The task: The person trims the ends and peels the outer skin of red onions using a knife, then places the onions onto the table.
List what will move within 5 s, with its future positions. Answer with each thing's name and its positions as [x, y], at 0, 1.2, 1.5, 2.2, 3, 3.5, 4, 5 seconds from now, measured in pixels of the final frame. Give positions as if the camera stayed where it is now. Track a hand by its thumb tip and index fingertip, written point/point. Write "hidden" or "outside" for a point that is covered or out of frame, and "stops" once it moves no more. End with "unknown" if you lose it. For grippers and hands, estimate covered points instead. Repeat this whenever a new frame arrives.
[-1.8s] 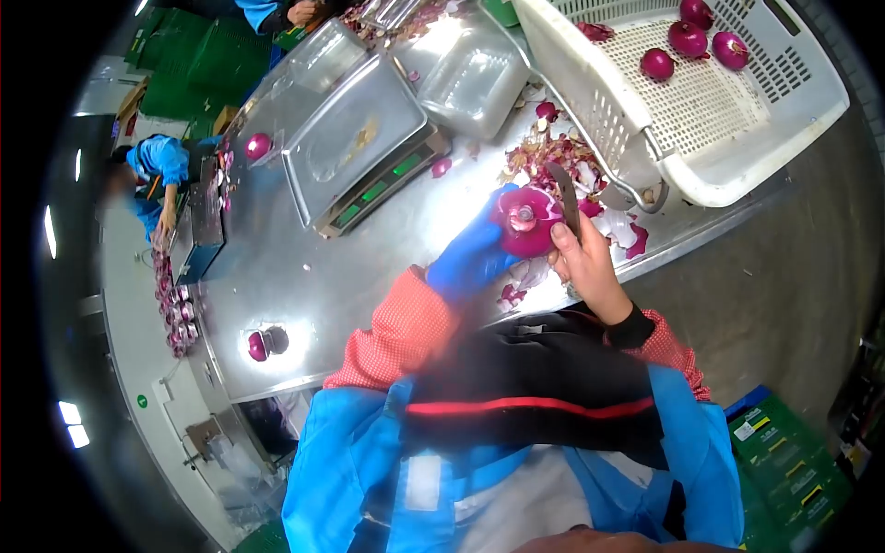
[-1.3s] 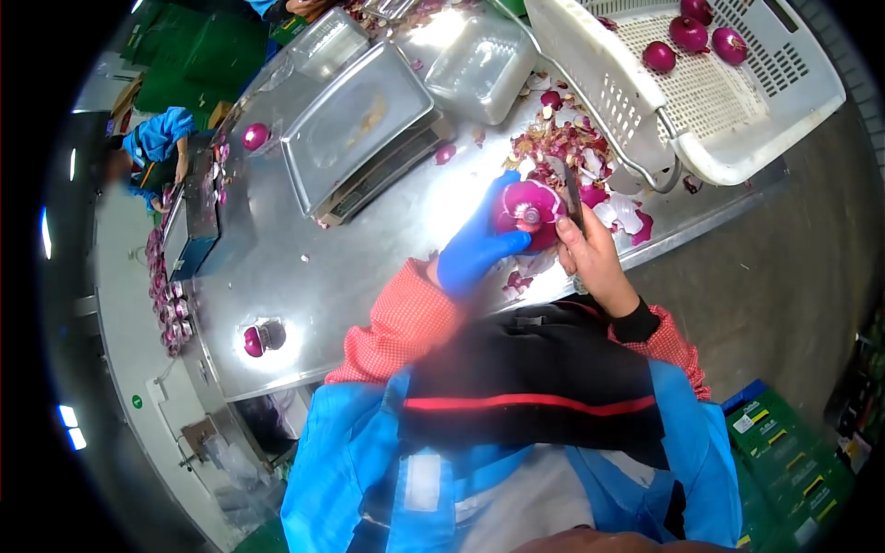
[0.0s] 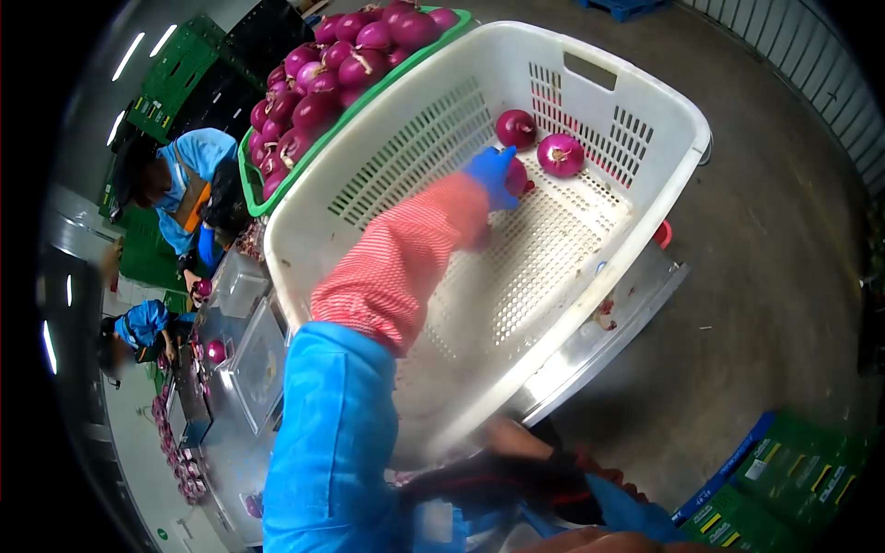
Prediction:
small curved knife: hidden hidden hidden [336, 457] [358, 473] [363, 455] stops
large red onion: [516, 130] [510, 146] [445, 144] [324, 467] [333, 493] [337, 473] [338, 464] [345, 477]
left hand: [513, 201]/[514, 156] [503, 136]/[498, 132] [419, 126]/[415, 122] [298, 467]/[312, 459] [305, 483]/[342, 470] [306, 469]/[335, 449] [323, 485]/[327, 439] [324, 494]/[327, 453]
right hand: [482, 443]/[481, 433] [478, 436]/[477, 427] [479, 447]/[481, 438] [327, 487]/[331, 439] [373, 477]/[356, 466] [368, 471]/[362, 450] [360, 468]/[367, 457] [364, 468]/[363, 462]

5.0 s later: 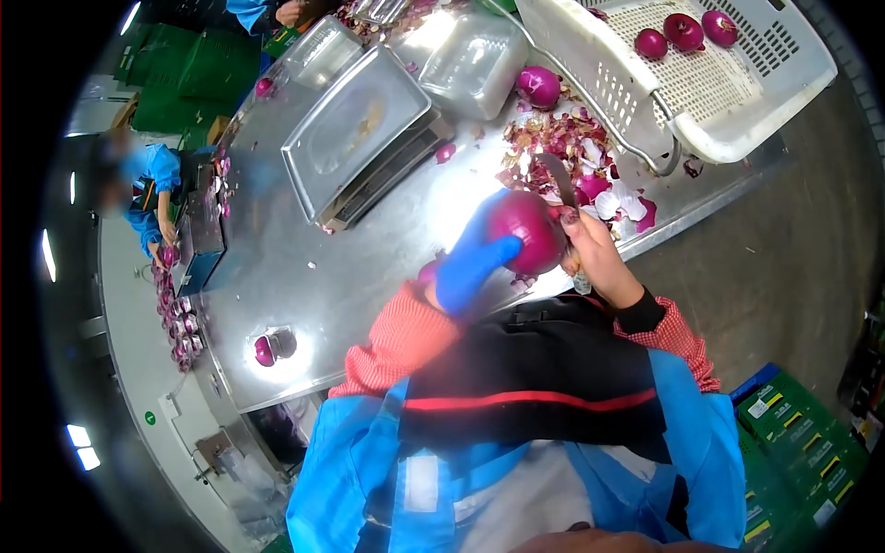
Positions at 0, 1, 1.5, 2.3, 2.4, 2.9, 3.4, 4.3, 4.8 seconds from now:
small curved knife: [567, 194] [583, 186] [587, 182] [571, 190] [571, 199] [552, 238] [553, 240] [565, 225] [565, 233]
large red onion: [526, 232] [528, 229] [534, 213] [516, 207] stops
left hand: [517, 243]/[505, 191] [525, 253]/[517, 184] [479, 193]/[540, 206] [490, 192]/[517, 178] [496, 196]/[523, 179] [503, 199]/[522, 184] [517, 205]/[525, 186] [505, 206]/[515, 178] [504, 206]/[522, 186]
right hand: [566, 214]/[544, 217] [559, 222]/[560, 191] [576, 197]/[558, 199] [552, 217]/[558, 188] [550, 223]/[555, 195] [541, 244]/[543, 228] [545, 245]/[547, 228] [583, 241]/[583, 209] [594, 241]/[586, 210]

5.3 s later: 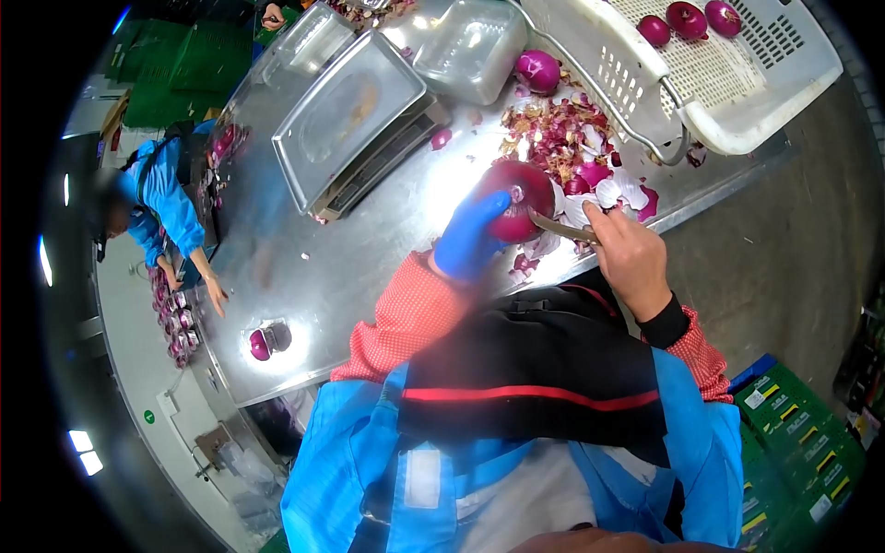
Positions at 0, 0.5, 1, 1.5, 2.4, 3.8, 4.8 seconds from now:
small curved knife: [570, 231] [570, 227] [551, 228] [584, 216] [566, 201] [574, 179] [558, 220]
large red onion: [516, 200] [519, 203] [530, 217] [525, 203] [520, 203] [512, 206] [502, 195]
left hand: [510, 194]/[526, 174] [515, 194]/[533, 175] [533, 215]/[549, 194] [519, 200]/[536, 172] [518, 204]/[520, 175] [521, 221]/[500, 177] [498, 196]/[495, 168]
right hand: [599, 232]/[593, 206] [598, 234]/[594, 203] [565, 221]/[575, 209] [593, 230]/[602, 202] [567, 215]/[567, 195] [571, 202]/[566, 200] [582, 233]/[580, 196]

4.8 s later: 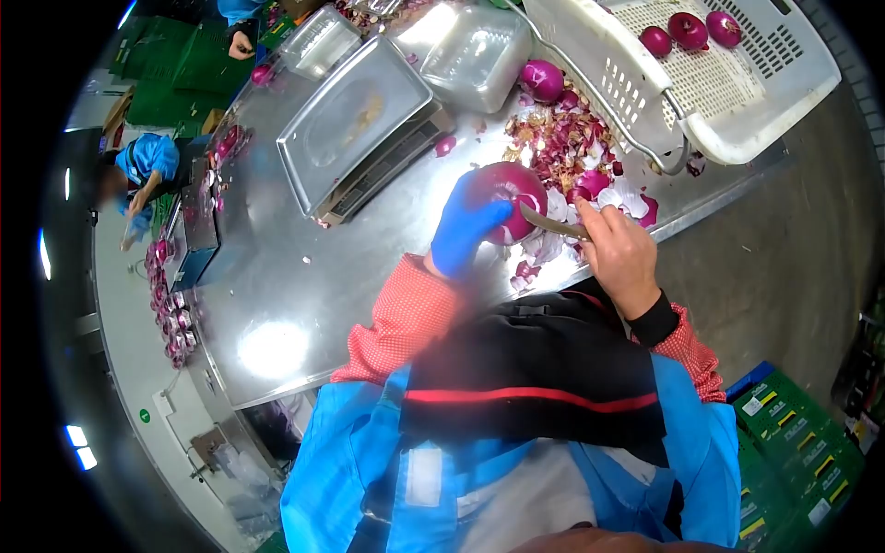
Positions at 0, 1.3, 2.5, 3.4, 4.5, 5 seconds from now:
small curved knife: [561, 227] [563, 217] [581, 180] [568, 210] [599, 220] [569, 227]
large red onion: [507, 202] [503, 196] [530, 219] [526, 218] stops
left hand: [503, 203]/[501, 175] [512, 201]/[485, 170] [523, 226]/[517, 181] [525, 230]/[520, 182] [502, 192]/[527, 180] [514, 206]/[532, 189]
right hand: [584, 240]/[583, 204] [575, 236]/[580, 196] [557, 206]/[560, 192] [576, 227]/[578, 211] [587, 226]/[598, 207] [600, 238]/[595, 206]

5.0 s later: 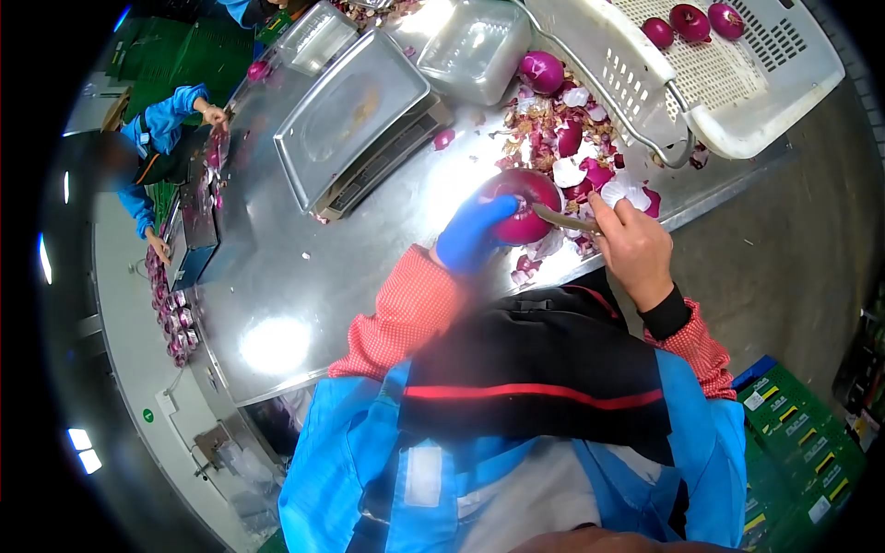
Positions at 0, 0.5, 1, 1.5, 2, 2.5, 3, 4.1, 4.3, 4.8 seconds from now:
small curved knife: [570, 221] [560, 197] [599, 168] [578, 205] [567, 217] [594, 191] [565, 218] [578, 182] [592, 185] [579, 185]
large red onion: [523, 206] [518, 207] [527, 236] [531, 230] [537, 233] [542, 214] [519, 199] [538, 224] [541, 228] [548, 248]
left hand: [513, 200]/[532, 182] [520, 200]/[518, 181] [527, 229]/[529, 209] [531, 228]/[541, 199] [537, 234]/[552, 201] [532, 221]/[537, 176] [526, 206]/[521, 171] [541, 240]/[532, 186] [546, 255]/[542, 185] [543, 274]/[547, 197]
right hand: [602, 232]/[596, 199] [568, 211]/[565, 197] [599, 189]/[598, 198] [571, 214]/[578, 197] [566, 221]/[566, 188] [574, 210]/[568, 201] [589, 237]/[586, 201] [577, 201]/[586, 195] [574, 206]/[577, 185] [582, 207]/[590, 207]

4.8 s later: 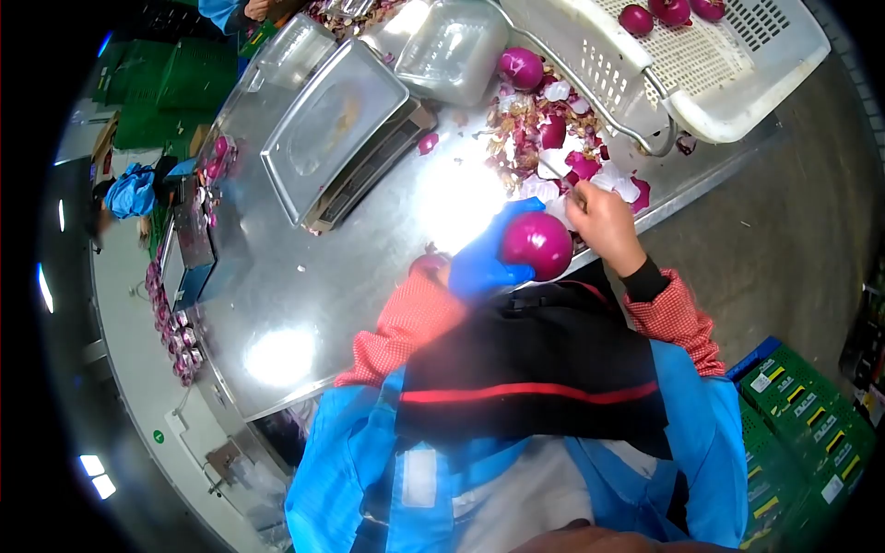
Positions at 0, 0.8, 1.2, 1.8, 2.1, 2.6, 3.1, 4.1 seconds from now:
small curved knife: [564, 181] [555, 213] [573, 210] [581, 198] [572, 202] [528, 227] [459, 222] [458, 209]
red onion: [429, 270] [429, 270] [429, 270] [429, 270] [429, 270] [429, 270] [414, 295] [240, 228]
large red onion: [536, 246] [523, 231] [511, 217] [515, 220] [498, 225] [449, 247] [438, 253] [230, 211]
clear plastic tray: hidden hidden hidden hidden hidden [442, 272] [424, 281] [240, 220]
left hand: [532, 273]/[532, 196] [524, 225]/[525, 192] [493, 197]/[518, 189] [508, 210]/[521, 200] [489, 212]/[505, 203] [403, 246]/[396, 228] [399, 285]/[400, 280] [327, 143]/[328, 129]
right hand: [569, 202]/[577, 202] [546, 240]/[563, 231] [556, 215]/[570, 185] [577, 207]/[586, 196] [566, 211]/[572, 196] [521, 234]/[523, 220] [464, 244]/[472, 239] [449, 229]/[447, 231]

